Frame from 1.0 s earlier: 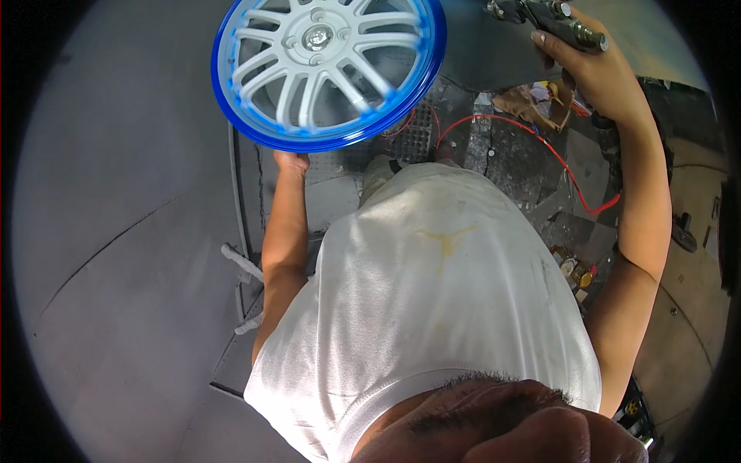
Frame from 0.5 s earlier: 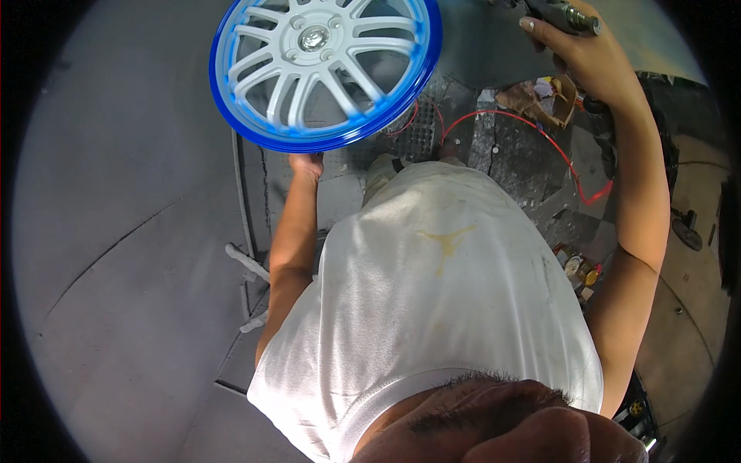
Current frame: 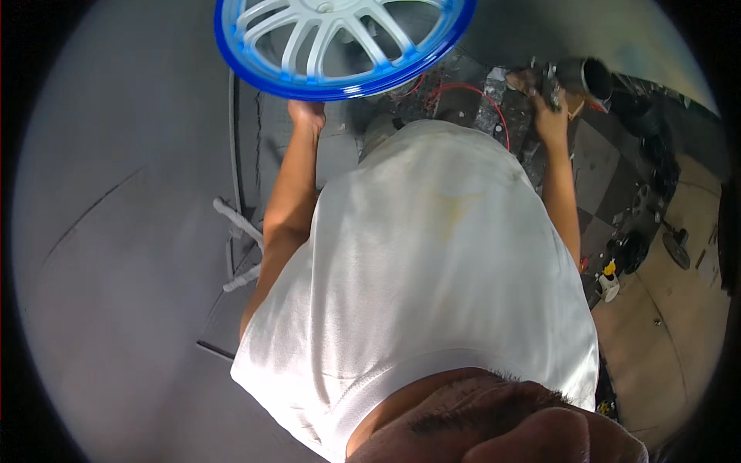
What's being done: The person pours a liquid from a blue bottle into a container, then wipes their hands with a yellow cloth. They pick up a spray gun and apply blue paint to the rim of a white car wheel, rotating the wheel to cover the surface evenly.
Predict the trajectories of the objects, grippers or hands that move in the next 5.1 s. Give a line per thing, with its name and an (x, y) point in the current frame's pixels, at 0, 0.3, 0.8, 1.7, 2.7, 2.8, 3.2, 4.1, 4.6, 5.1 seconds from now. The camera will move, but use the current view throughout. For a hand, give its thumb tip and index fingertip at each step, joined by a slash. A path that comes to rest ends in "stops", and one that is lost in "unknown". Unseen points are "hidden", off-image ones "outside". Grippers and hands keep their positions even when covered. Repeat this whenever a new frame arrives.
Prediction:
metal spray gun with paint cup: (567, 81) (540, 146) (526, 154) (517, 81) (432, 246) (429, 279) (399, 366) (402, 380) (419, 391) (419, 391)
left hand: (296, 80)/(308, 74) (293, 82)/(300, 79) (318, 113)/(318, 119) (409, 210)/(407, 217) (509, 283)/(507, 283) (525, 291)/(522, 292) (549, 260)/(547, 263) (558, 264)/(561, 262) (496, 296)/(497, 295) (523, 188)/(520, 182)
right hand: (534, 91)/(540, 77) (509, 144)/(516, 132) (497, 147)/(503, 135) (510, 102)/(505, 81) (453, 227)/(445, 221) (445, 264)/(438, 258) (412, 367)/(408, 362) (431, 376)/(416, 370) (512, 165)/(509, 151) (544, 124)/(541, 117)

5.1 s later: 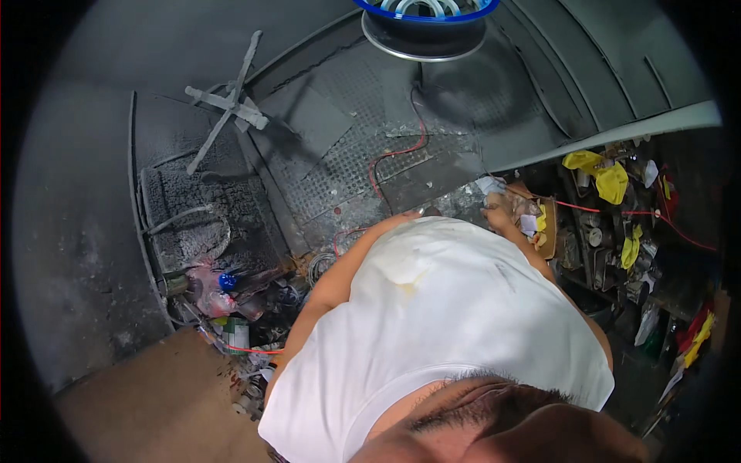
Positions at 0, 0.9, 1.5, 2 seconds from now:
left hand: (414, 212)/(417, 215) (390, 145)/(391, 151) (354, 49)/(366, 53) (358, 36)/(374, 35)
right hand: (479, 211)/(482, 210) (473, 127)/(475, 134) (493, 31)/(485, 35) (500, 19)/(487, 17)

